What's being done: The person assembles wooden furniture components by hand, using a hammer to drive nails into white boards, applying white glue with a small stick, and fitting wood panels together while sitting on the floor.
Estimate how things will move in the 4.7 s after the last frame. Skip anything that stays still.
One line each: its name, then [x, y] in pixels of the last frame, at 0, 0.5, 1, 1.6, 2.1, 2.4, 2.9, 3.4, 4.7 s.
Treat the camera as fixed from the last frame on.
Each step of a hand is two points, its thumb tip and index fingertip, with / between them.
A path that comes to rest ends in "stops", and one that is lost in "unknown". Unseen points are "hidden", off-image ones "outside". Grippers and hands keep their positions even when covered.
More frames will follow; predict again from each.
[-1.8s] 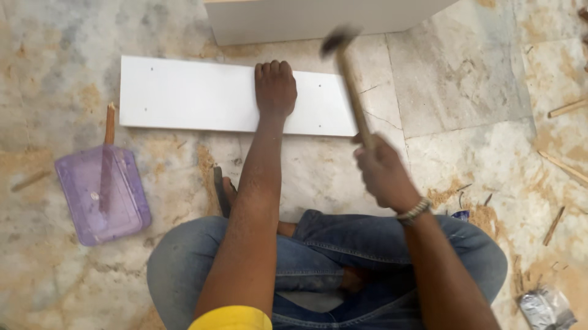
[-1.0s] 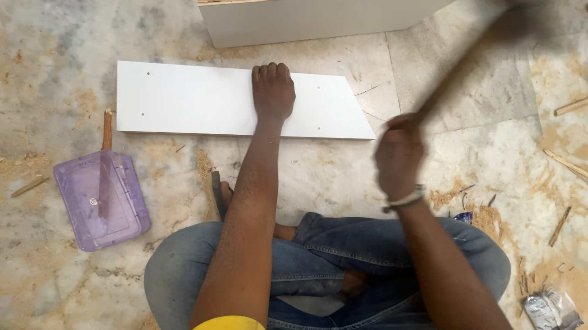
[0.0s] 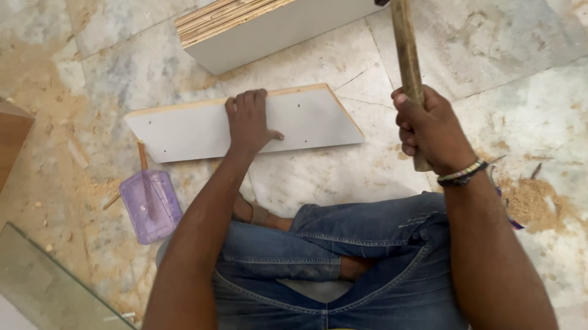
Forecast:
wooden-handled hammer: [408, 60] [416, 91] [414, 93] [416, 79] [390, 85] [408, 91] [388, 87] [382, 85] [495, 55]
nailed thick white board: [241, 124] [240, 152] [239, 145] [239, 140] [241, 138] [263, 132] [279, 134] [261, 137] [411, 100]
left hand: [284, 137]/[264, 92] [280, 160]/[268, 141] [277, 147]/[260, 130] [280, 141]/[251, 101] [272, 143]/[253, 121] [296, 138]/[286, 112] [173, 110]/[124, 118] [175, 132]/[154, 145] [389, 116]/[386, 106]
right hand: [397, 98]/[396, 103] [401, 100]/[402, 107] [403, 103]/[400, 109] [407, 103]/[405, 110] [392, 111]/[388, 109] [402, 104]/[400, 105] [386, 112]/[384, 113] [379, 108]/[378, 115] [455, 91]/[450, 77]

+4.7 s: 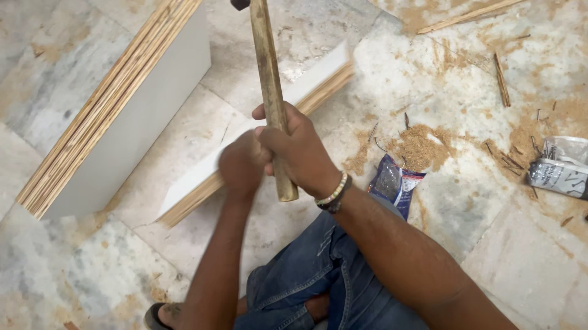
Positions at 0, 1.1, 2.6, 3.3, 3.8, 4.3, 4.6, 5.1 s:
wooden-handled hammer: [269, 82] [233, 136] [205, 184] [242, 137] [270, 111] [274, 132] [304, 147] [372, 146]
nailed thick white board: [253, 142] [265, 114] stops
angle-cut plywood panel with white face: [118, 103] [118, 103] [118, 103] [118, 103] [187, 110] [184, 145] [193, 192] [196, 200]
angle-cut plywood panel with white face: [138, 128] [138, 128] [138, 128] [138, 128] [186, 122] [195, 157] [204, 215] [213, 223]
left hand: [268, 149]/[261, 141] [238, 212]/[207, 196] [152, 157]/[94, 135] [161, 157]/[94, 130] [162, 153]/[125, 134] [165, 206]/[144, 181] [165, 257]/[152, 230] [174, 265]/[160, 236]
right hand: [259, 130]/[254, 116] [264, 143]/[268, 144] [255, 193]/[265, 183] [279, 147]/[286, 118] [295, 125]/[306, 113] [309, 133]/[312, 126] [329, 143]/[328, 133] [390, 156]/[386, 139]

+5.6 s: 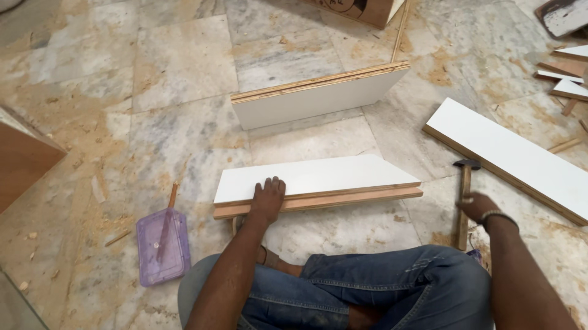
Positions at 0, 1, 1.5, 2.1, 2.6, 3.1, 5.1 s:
angle-cut plywood panel with white face: [311, 178] [317, 185] [319, 155] [311, 160] [310, 161] [311, 163] [301, 160]
left hand: [272, 206]/[279, 182] [250, 206]/[224, 199] [231, 155]/[223, 166] [234, 183]/[222, 186] [233, 186]/[221, 191] [236, 194]/[225, 200] [324, 226]/[313, 183]
right hand: [454, 200]/[458, 196] [402, 186]/[411, 180] [408, 132]/[404, 140] [383, 157]/[386, 163] [381, 160]/[383, 164] [378, 172]/[385, 176] unknown

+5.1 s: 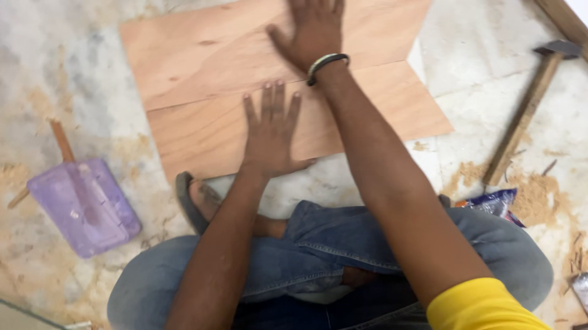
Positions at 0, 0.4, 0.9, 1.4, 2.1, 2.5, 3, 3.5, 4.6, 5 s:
purple plastic glue box: [84, 207] [84, 207] [84, 207] [84, 207] [62, 205] [73, 196] [75, 186] [62, 190] [314, 137] [273, 130]
wooden glue stick: [73, 171] [73, 171] [73, 171] [73, 171] [73, 171] [73, 171] [73, 171] [46, 159] [386, 164] [405, 164]
left hand: [313, 163]/[296, 93] [319, 162]/[298, 93] [318, 164]/[294, 96] [149, 227]/[108, 184] [113, 221]/[54, 235] [70, 235]/[83, 224] [101, 228]/[104, 221] [80, 214]/[82, 205] [232, 156]/[265, 142] [183, 158]/[220, 129]

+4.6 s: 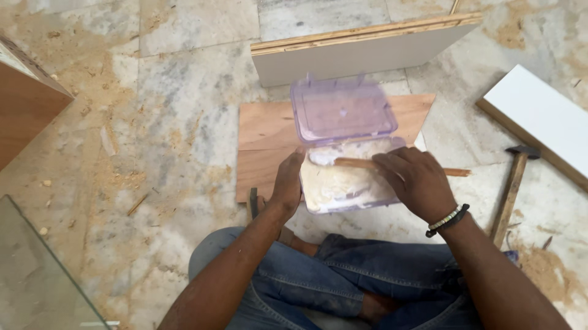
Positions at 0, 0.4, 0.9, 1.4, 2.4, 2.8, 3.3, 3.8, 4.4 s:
purple plastic glue box: [347, 156] [324, 146] [332, 150] [340, 173] [325, 152] [339, 159] [342, 169] [341, 174] [327, 152]
wooden glue stick: [390, 167] [404, 169] [391, 172] [379, 191] [415, 189] [392, 186] [382, 194] [382, 207] [401, 210]
left hand: [300, 151]/[318, 156] [277, 144]/[296, 141] [288, 147]/[303, 147] [307, 160]/[317, 167] [289, 151]/[300, 152] [299, 157]/[312, 158] [301, 159]/[314, 166] [304, 160]/[314, 165] [291, 154]/[301, 149]
right hand: [383, 175]/[378, 160] [397, 170]/[392, 154] [382, 178]/[375, 158] [363, 193]/[353, 178] [394, 197]/[382, 182] [375, 187]/[367, 171] [363, 195]/[352, 178] [356, 217]/[344, 202] [372, 218]/[357, 201]

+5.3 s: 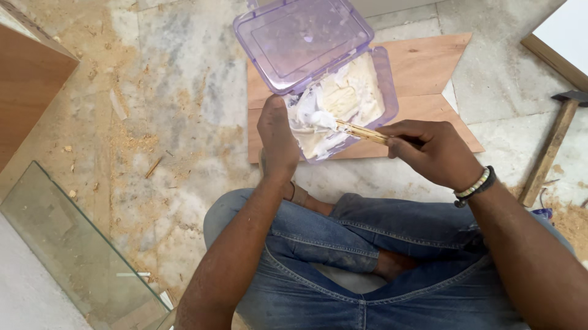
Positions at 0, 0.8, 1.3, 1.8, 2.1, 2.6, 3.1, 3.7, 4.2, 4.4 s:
purple plastic glue box: [323, 84] [197, 77] [218, 80] [233, 83] [241, 80] [244, 78] [302, 89] [335, 106] [337, 108] [332, 97]
wooden glue stick: [395, 142] [337, 130] [300, 138] [340, 134] [354, 136] [370, 120] [416, 111] [363, 147] [355, 159] [354, 141]
left hand: [280, 101]/[295, 97] [138, 104]/[162, 84] [154, 92]/[186, 72] [164, 86]/[195, 67] [178, 84]/[210, 69] [191, 87]/[220, 74] [247, 89]/[267, 87] [294, 103]/[306, 98] [288, 108]/[300, 100] [287, 108]/[297, 97]
right hand: [391, 142]/[383, 131] [343, 132]/[340, 129] [302, 141]/[298, 132] [343, 143]/[339, 131] [360, 143]/[354, 132] [374, 127]/[372, 116] [421, 107]/[412, 110] [354, 145]/[351, 140] [352, 157]/[347, 166] [355, 146]/[348, 154]

